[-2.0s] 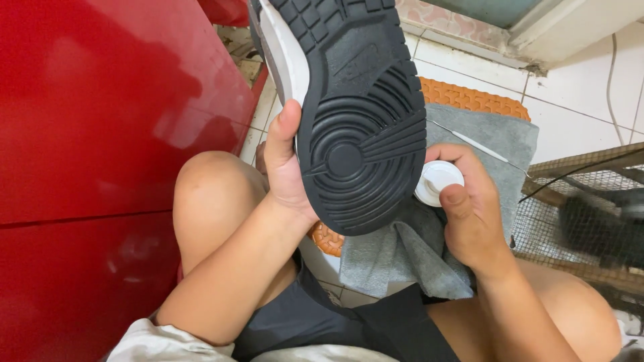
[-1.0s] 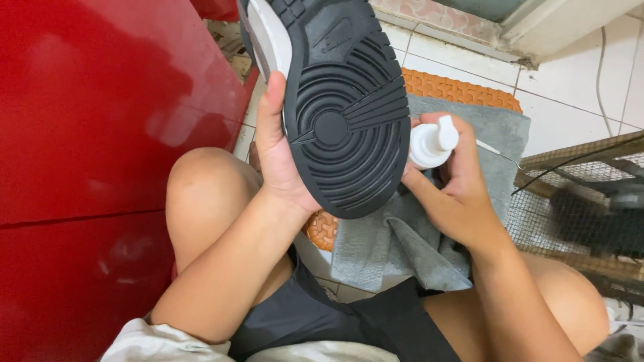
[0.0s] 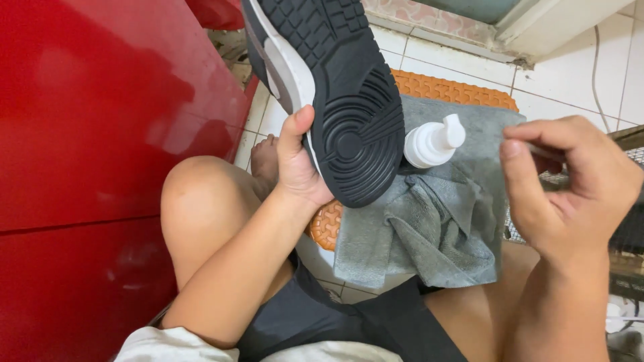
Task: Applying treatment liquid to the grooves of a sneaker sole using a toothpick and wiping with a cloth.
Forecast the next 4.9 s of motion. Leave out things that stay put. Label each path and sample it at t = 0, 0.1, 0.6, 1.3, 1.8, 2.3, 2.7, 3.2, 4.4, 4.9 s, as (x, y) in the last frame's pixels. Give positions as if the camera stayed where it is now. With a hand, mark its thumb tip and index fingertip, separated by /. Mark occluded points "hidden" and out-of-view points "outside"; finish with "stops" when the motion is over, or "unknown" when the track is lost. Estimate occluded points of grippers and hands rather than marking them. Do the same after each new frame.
grey and white Nike sneaker with black sole: (330, 75) (336, 82) (341, 82) (381, 105) (381, 126) (395, 141) (391, 139) (389, 140) (409, 136) (409, 136)
thin metal hooked pick: (545, 153) (519, 178) (525, 160) (559, 190) (472, 188) (536, 191) (536, 194) (534, 183) (548, 204) (560, 207)
left hand: (308, 110)/(350, 99) (316, 115)/(354, 106) (316, 114)/(355, 109) (362, 151)/(396, 135) (344, 86)/(280, 30) (415, 95)/(407, 70) (387, 233)/(427, 131) (379, 239)/(411, 163) (402, 242)/(418, 161) (401, 241)/(419, 161)
right hand: (512, 136)/(512, 136) (481, 164)/(477, 165) (428, 172)/(504, 116) (426, 210)/(503, 192) (372, 230)/(439, 199) (490, 192)/(486, 187) (478, 195)/(466, 201) (462, 203)/(453, 210) (465, 216)/(449, 216) (470, 215)/(455, 214)

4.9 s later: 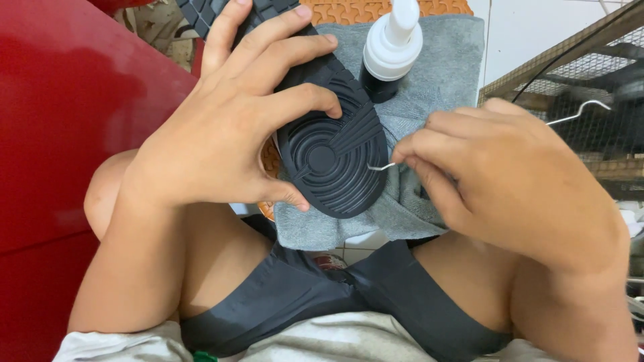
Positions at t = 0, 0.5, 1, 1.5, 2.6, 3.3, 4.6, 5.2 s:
grey and white Nike sneaker with black sole: (307, 85) (309, 84) (315, 95) (308, 96) (286, 93) (270, 93) (251, 122) (229, 111)
thin metal hooked pick: (483, 141) (483, 125) (465, 120) (497, 119) (427, 123) (354, 157) (368, 233) (366, 218)
left hand: (324, 216)/(333, 114) (327, 216)/(345, 114) (332, 139)/(323, 147) (324, 136)/(329, 142) (314, 139)/(333, 123) outside outside/(144, 3) outside/(91, 3)
right hand: (416, 164)/(402, 166) (414, 135)/(405, 138) (392, 136)/(383, 137) (431, 132)/(417, 139) (367, 157)/(383, 121) (301, 212)/(353, 155) (325, 253)/(362, 234) (323, 231)/(361, 224)

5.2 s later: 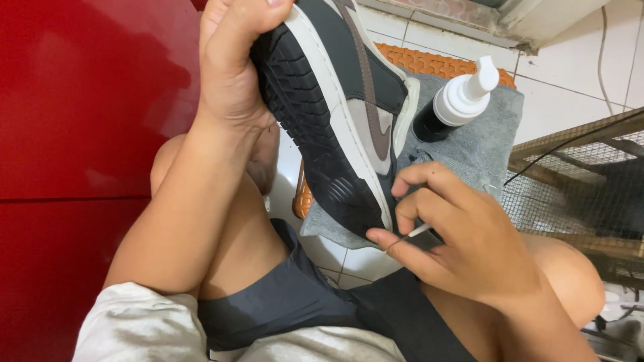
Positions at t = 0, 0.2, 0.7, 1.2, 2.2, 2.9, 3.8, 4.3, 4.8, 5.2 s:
grey and white Nike sneaker with black sole: (342, 116) (340, 111) (343, 111) (344, 114) (307, 94) (361, 134) (363, 117) (351, 97) (347, 85) (344, 99)
thin metal hooked pick: (421, 229) (422, 224) (423, 224) (419, 230) (449, 213) (450, 198) (453, 187) (440, 181) (429, 188) (417, 199)
left hand: (282, 4)/(279, 15) (282, 2)/(276, 16) outside/(281, 14) outside/(286, 10) (112, 207)/(272, 95) (303, 302)/(420, 190) (295, 259)/(372, 97) (383, 186)/(258, 92) (249, 41)/outside (254, 24)/outside
right hand: (378, 234)/(415, 233) (381, 229)/(417, 228) (383, 226)/(417, 227) (378, 235)/(415, 232) (407, 203)/(439, 221) (415, 181)/(429, 186) (423, 167)/(428, 173) (378, 190)/(430, 174) (350, 209)/(417, 167) (346, 219)/(407, 176)

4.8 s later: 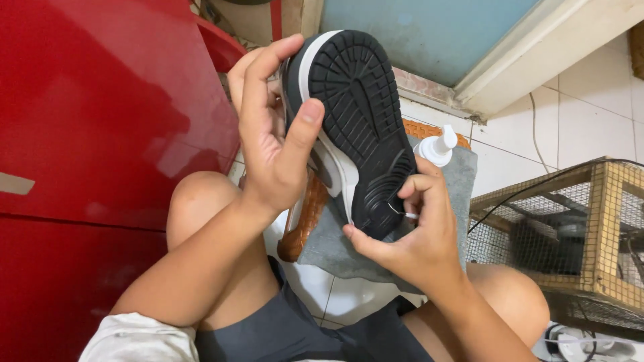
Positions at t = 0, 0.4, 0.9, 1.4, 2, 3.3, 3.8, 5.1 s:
grey and white Nike sneaker with black sole: (357, 136) (353, 146) (361, 173) (360, 174) (368, 180) (364, 172) (357, 173) (359, 170)
thin metal hooked pick: (413, 216) (404, 225) (403, 241) (410, 234) (433, 218) (421, 225) (423, 211) (450, 210)
left hand: (309, 105)/(292, 47) (305, 94)/(303, 54) (335, 113)/(346, 78) (358, 116)/(354, 89) (377, 150)/(368, 117) (359, 104)/(363, 75) (345, 95)/(349, 70) (361, 119)/(356, 78)
right hand: (349, 233)/(403, 199) (346, 242)/(395, 206) (351, 263)/(396, 227) (362, 268)/(397, 226) (379, 239)/(417, 210) (381, 223)/(393, 205) (405, 214)/(409, 198) (417, 206)/(406, 204)

